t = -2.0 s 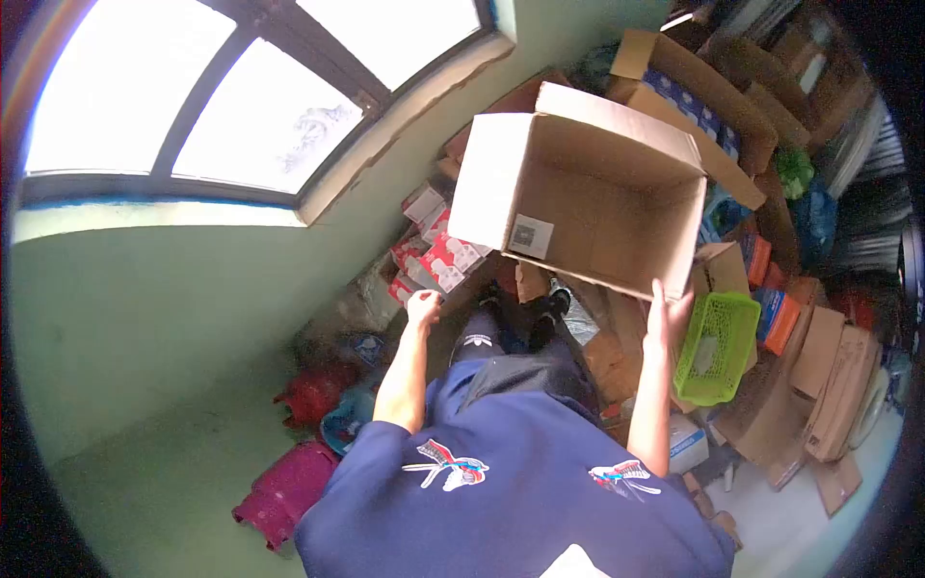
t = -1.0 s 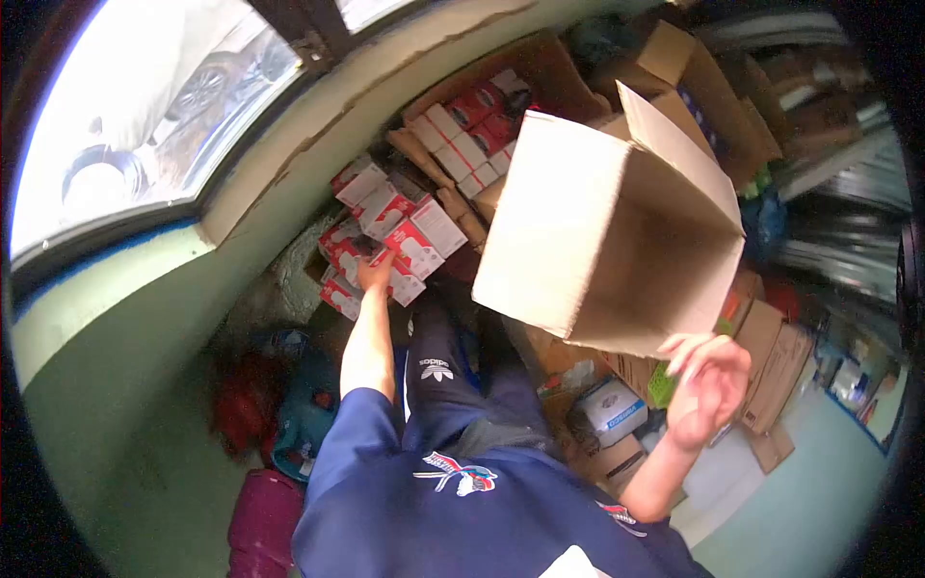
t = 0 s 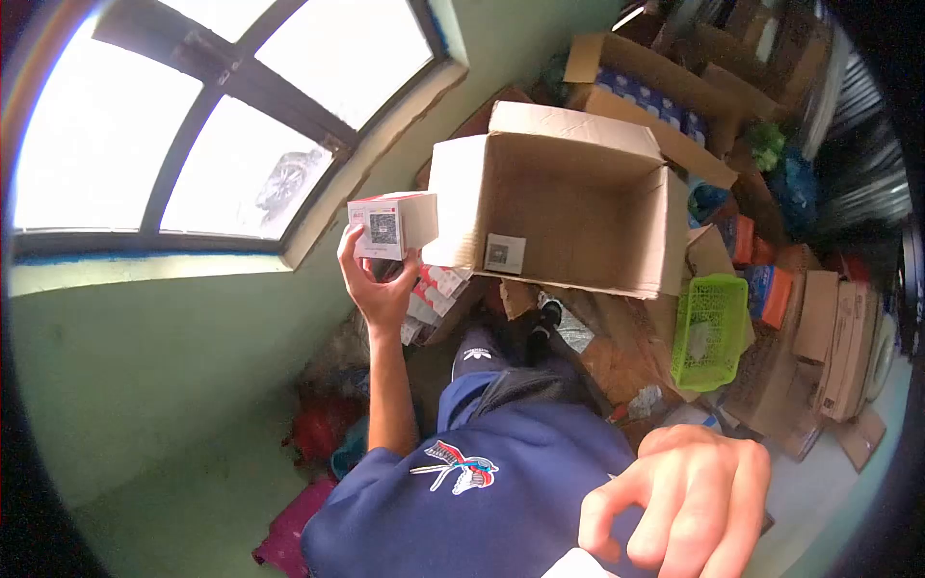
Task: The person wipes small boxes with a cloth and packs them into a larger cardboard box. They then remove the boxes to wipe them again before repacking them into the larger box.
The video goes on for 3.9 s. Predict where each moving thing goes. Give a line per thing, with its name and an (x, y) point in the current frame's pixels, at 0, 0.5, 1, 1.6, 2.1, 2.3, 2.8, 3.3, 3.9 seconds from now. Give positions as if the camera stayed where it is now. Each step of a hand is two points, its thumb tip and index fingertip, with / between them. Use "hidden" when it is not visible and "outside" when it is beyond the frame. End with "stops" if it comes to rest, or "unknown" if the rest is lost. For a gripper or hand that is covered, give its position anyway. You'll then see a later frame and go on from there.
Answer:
small red and white light bulb box: (393, 225) (581, 186) (553, 197) (518, 222) (503, 219) stops
small red and white light bulb box: hidden hidden hidden hidden hidden hidden (432, 272) (400, 257) (347, 231)
left hand: (410, 254)/(361, 227) (555, 208)/(548, 153) (518, 196)/(557, 174) (516, 239)/(531, 218) (540, 175)/(540, 149) (387, 215)/(386, 203) (443, 269)/(416, 274) (427, 270)/(393, 268) (380, 277)/(347, 218)

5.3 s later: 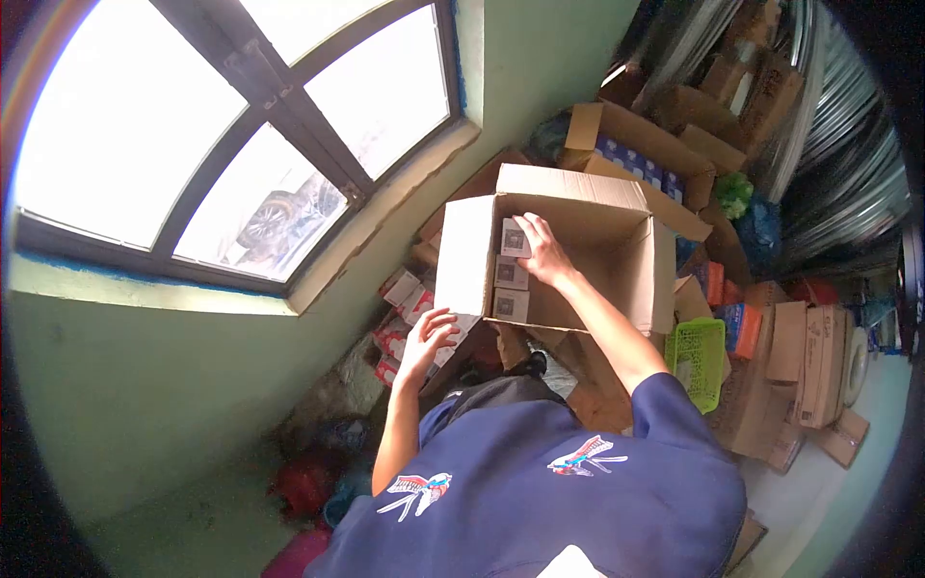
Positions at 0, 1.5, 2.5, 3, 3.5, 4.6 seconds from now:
small red and white light bulb box: hidden (429, 330) (469, 347) (520, 390) (524, 400) (560, 287)
small red and white light bulb box: hidden hidden (423, 312) (431, 324) (431, 322) (402, 340)
left hand: (449, 327)/(447, 310) (444, 324)/(430, 320) (466, 364)/(455, 326) (458, 330)/(430, 305) (451, 339)/(447, 302) (426, 368)/(393, 335)
right hand: (520, 260)/(516, 217) (522, 370)/(517, 378) (464, 355)/(474, 341) (513, 389)/(527, 375) (522, 403)/(538, 379) (550, 292)/(577, 260)

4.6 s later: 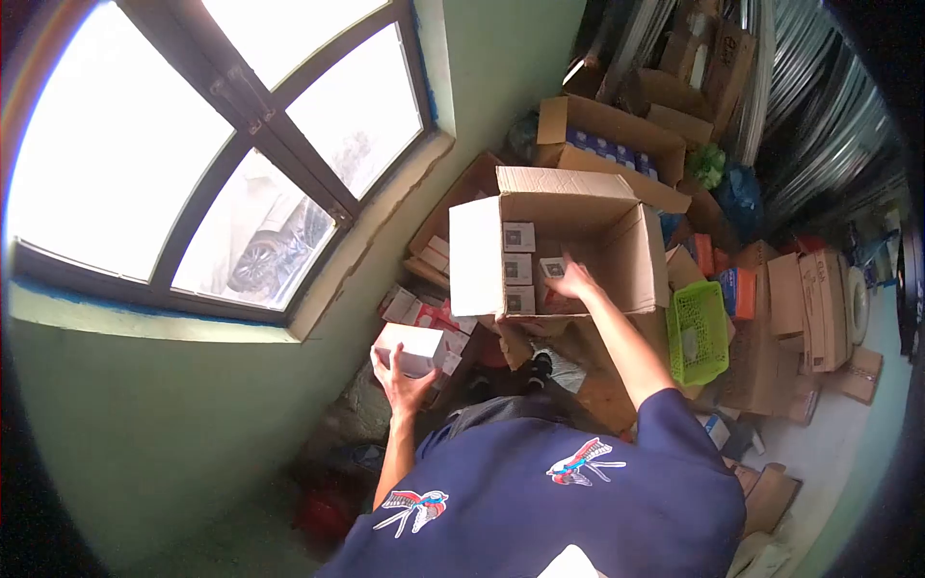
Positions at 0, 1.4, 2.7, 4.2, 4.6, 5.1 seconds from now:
small red and white light bulb box: (555, 275) hidden (551, 301) stops
small red and white light bulb box: (409, 348) (564, 311) (552, 269) hidden hidden (548, 269)
small red and white light bulb box: hidden hidden hidden (438, 355) (430, 347) (472, 319)
left hand: (436, 372)/(399, 344) (557, 355)/(543, 263) (548, 293)/(557, 254) (448, 345)/(420, 368) (449, 356)/(420, 356) (478, 345)/(441, 306)
right hand: (547, 280)/(567, 246) (576, 364)/(598, 292) (613, 312)/(611, 295) (595, 316)/(602, 306) (586, 318)/(596, 302) (590, 331)/(595, 274)

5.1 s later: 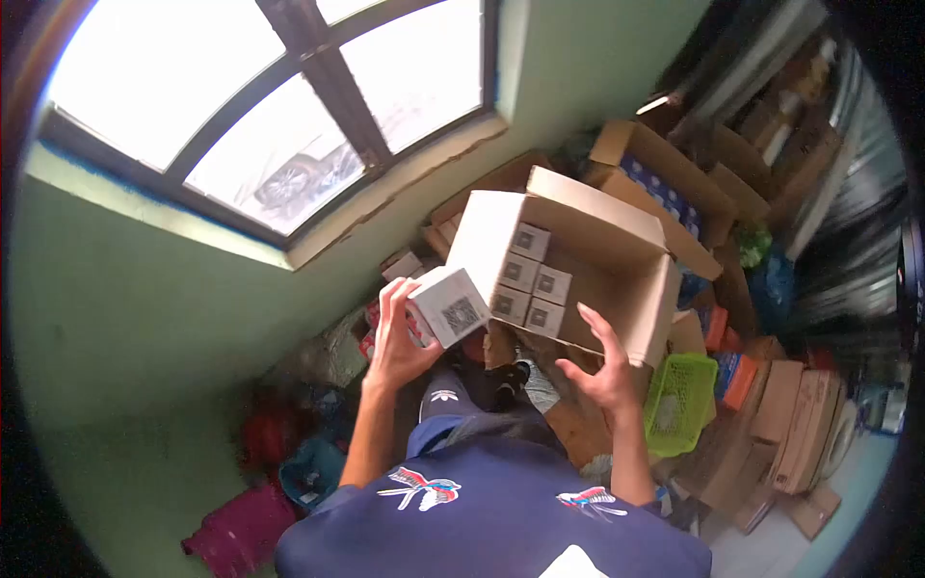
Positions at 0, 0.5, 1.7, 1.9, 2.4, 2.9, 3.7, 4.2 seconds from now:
small red and white light bulb box: (447, 306) (628, 276) (562, 253) stops
small red and white light bulb box: (416, 291) (416, 291) (416, 291) (416, 291) (416, 291) (414, 284) (391, 278) (579, 309)
left hand: (444, 334)/(419, 283) (542, 314)/(534, 255) (450, 305)/(436, 291) (416, 317)/(403, 308) (429, 291)/(418, 270) (432, 290)/(420, 268) (377, 281)/(357, 267) (552, 344)/(533, 294)
right hand: (560, 364)/(588, 308) (625, 291)/(660, 274) (551, 265)/(570, 255) (550, 269)/(568, 256) (547, 319)/(551, 320) (546, 305)/(549, 308) (537, 308)/(545, 302) (593, 357)/(625, 290)

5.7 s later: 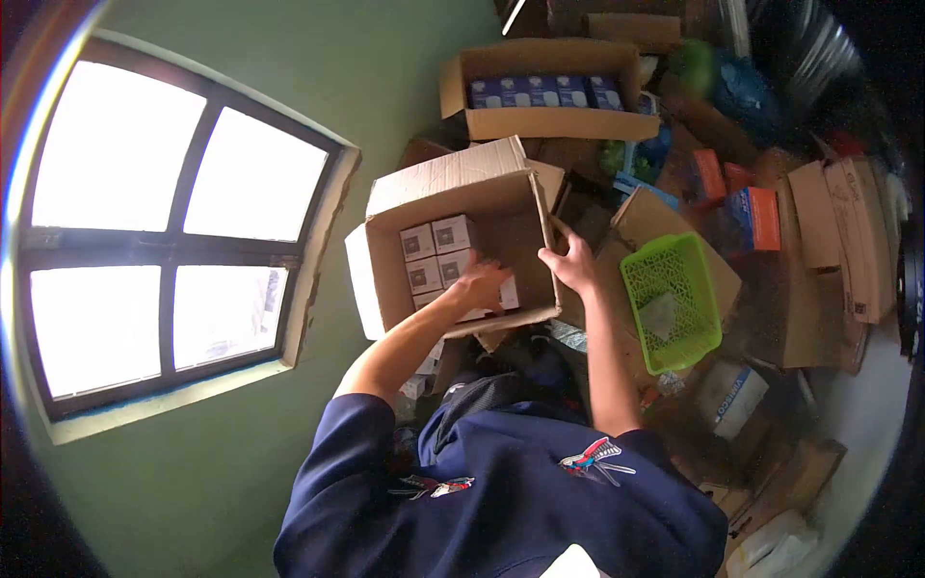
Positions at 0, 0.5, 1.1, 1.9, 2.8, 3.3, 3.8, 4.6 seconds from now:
small red and white light bulb box: hidden hidden hidden (429, 312) (360, 330) (310, 355) (456, 232) (492, 259)
left hand: (496, 315)/(510, 273) (499, 302)/(501, 270) (365, 380)/(366, 376) (429, 307)/(416, 308) (367, 335)/(340, 334) (328, 393)/(264, 355) (460, 265)/(440, 202) (445, 265)/(429, 231)
right hand: (541, 249)/(551, 219) (534, 249)/(547, 224) (557, 245)/(565, 229) (580, 246)/(601, 245) (443, 228)/(442, 196) (343, 355)/(301, 307) (481, 267)/(489, 204) (545, 254)/(555, 228)

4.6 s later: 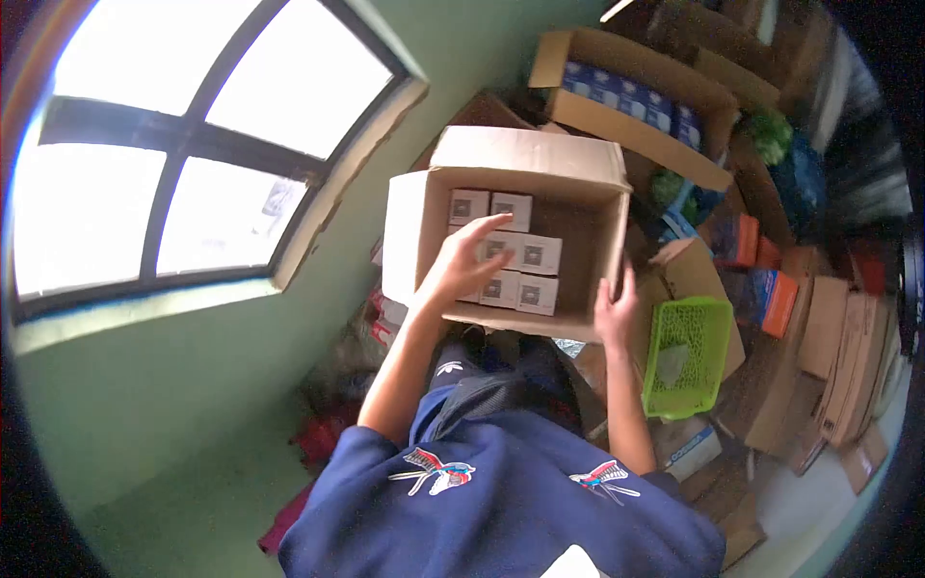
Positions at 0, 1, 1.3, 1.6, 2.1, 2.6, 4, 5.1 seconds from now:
small red and white light bulb box: hidden (427, 281) (428, 282) (431, 287) (420, 294) (284, 233) (524, 226) hidden
left hand: (510, 257)/(505, 212) (436, 273)/(416, 272) (436, 272)/(419, 271) (437, 285)/(422, 272) (425, 300)/(409, 291) (296, 270)/(240, 271) (507, 307)/(505, 280) (404, 301)/(386, 316)
right hand: (605, 277)/(624, 255) (640, 295)/(666, 284) (637, 293)/(656, 286) (639, 290)/(657, 281) (634, 286)/(647, 283) (606, 279)/(614, 277) (601, 275)/(617, 263) (572, 247)/(593, 222)

